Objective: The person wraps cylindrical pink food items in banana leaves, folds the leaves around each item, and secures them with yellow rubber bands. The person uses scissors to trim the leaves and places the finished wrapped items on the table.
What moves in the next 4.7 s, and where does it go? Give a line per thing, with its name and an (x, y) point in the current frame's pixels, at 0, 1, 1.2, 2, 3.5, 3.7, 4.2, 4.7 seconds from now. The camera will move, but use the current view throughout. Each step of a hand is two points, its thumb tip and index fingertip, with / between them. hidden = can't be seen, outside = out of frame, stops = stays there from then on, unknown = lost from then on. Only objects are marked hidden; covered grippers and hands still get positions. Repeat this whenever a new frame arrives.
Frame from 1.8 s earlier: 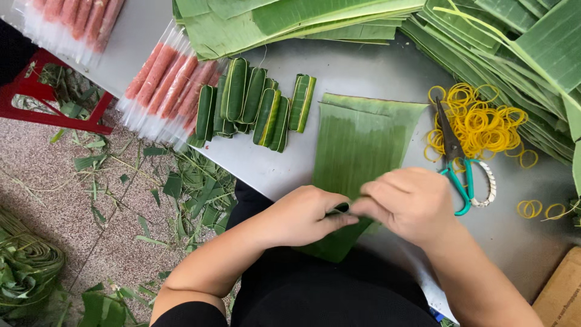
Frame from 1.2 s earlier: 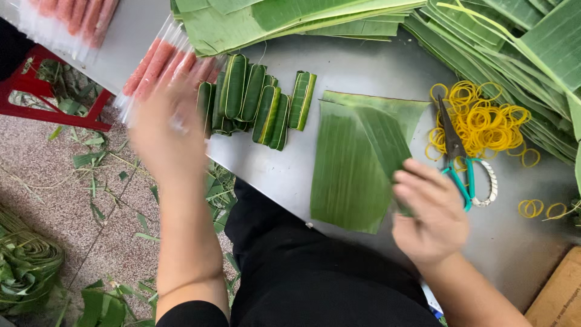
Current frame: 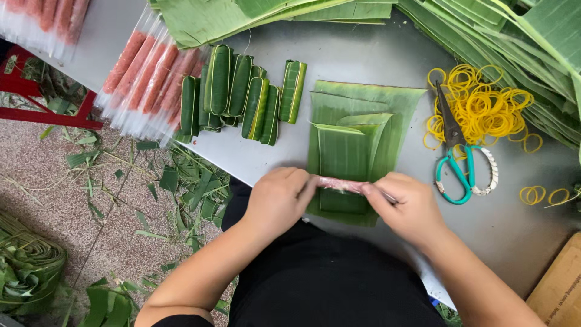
dark green folded banana leaf piece: (345, 163) (343, 157) (341, 148) (347, 157) (342, 152) (343, 148) hidden hidden
banana leaf wrapper: (347, 114) (347, 114) (347, 114) (347, 150) (344, 131) (343, 127) (342, 122) (330, 173)
left hand: (314, 182)/(306, 186) (333, 189)/(329, 172) (332, 175)/(334, 161) (343, 176)/(336, 170) (332, 163)/(335, 147) (333, 164)/(333, 151) (335, 144)/(336, 104) (337, 193)/(348, 152)
right hand: (367, 190)/(374, 195) (352, 189)/(351, 169) (354, 174)/(349, 161) (354, 191)/(353, 168) (347, 165)/(350, 146) (346, 166)/(347, 145) (350, 145)/(351, 118) (355, 174)/(342, 133)

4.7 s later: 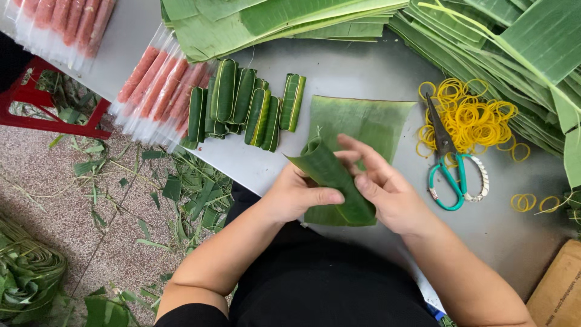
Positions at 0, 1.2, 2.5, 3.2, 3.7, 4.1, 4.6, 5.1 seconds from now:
banana leaf wrapper: (332, 180) (331, 208) (353, 213) (352, 200) (324, 176) (340, 194) (331, 176) (327, 200)
yellow rubber band: hidden hidden hidden hidden (345, 160) (347, 170) (351, 178) (354, 184)
left hand: (339, 198)/(350, 160) (344, 224)/(348, 174) (340, 229)/(360, 181) (353, 228)/(346, 160) (321, 215)/(331, 137) (332, 226)/(336, 154) (314, 193)/(341, 145) (340, 222)/(315, 162)
right hand: (356, 180)/(344, 142) (343, 234)/(336, 188) (364, 187)/(354, 183) (430, 103)/(435, 98) (355, 172)/(357, 164) (357, 187)/(351, 187) (334, 231)/(335, 207) (344, 199)/(331, 163)

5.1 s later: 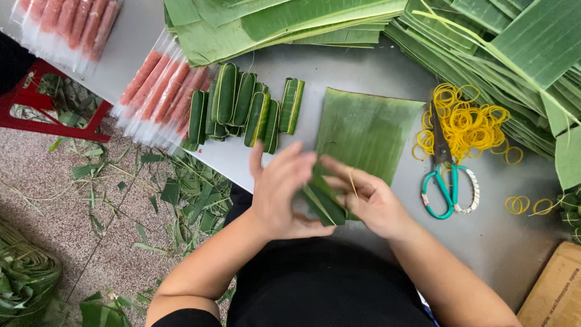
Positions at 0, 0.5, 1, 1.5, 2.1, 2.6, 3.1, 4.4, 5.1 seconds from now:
banana leaf wrapper: (324, 200) (330, 205) (270, 144) (275, 120) stops
light green banana leaf sheet: (365, 145) (365, 145) (359, 154) (377, 139) (350, 147) stops
long dark green banana leaf: (539, 42) (539, 42) (539, 42) (539, 42) (539, 42) (526, 52) (179, 88) (347, 174) (339, 199)
left hand: (338, 222)/(312, 163) (330, 245)/(342, 167) (271, 161)/(278, 108) (320, 164)/(314, 145) (56, 212)/(121, 202) (333, 166)/(357, 162) (258, 134)/(279, 134) (287, 212)/(300, 202) (328, 166)/(350, 163)
right hand: (342, 199)/(329, 164) (354, 187)/(336, 177) (385, 160)/(421, 126) (406, 168)/(413, 141) (379, 150)/(403, 119) (568, 83)/(552, 59) (405, 179)/(397, 195) (354, 172)/(351, 155) (391, 195)/(380, 163)

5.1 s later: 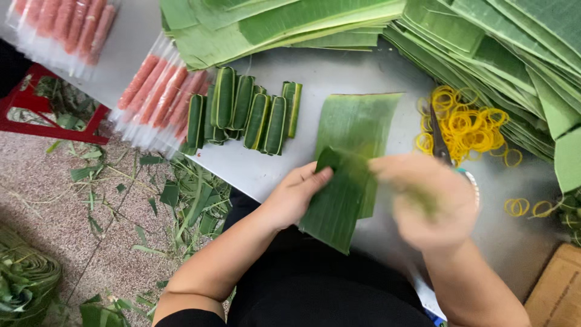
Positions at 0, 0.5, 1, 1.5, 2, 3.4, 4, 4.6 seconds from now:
long dark green banana leaf: (338, 200) (337, 227) (366, 131) (345, 156) (352, 151) (351, 155) (347, 163) (347, 170)
pink meat stick in plastic: hidden hidden hidden (148, 67) (335, 180) hidden (326, 177) hidden
left hand: (327, 167)/(349, 164) (340, 215)/(338, 203) (183, 104)/(178, 85) (148, 79)/(138, 75) (314, 170)/(328, 166) (339, 191)/(339, 175) (326, 228)/(335, 216) (341, 190)/(344, 181)
right hand: (389, 195)/(378, 164) (343, 210)/(354, 191) (361, 183)/(352, 174) (331, 210)/(326, 187) (363, 192)/(353, 188) (357, 192)/(358, 173) (362, 196)/(355, 178) (360, 197)/(357, 180)

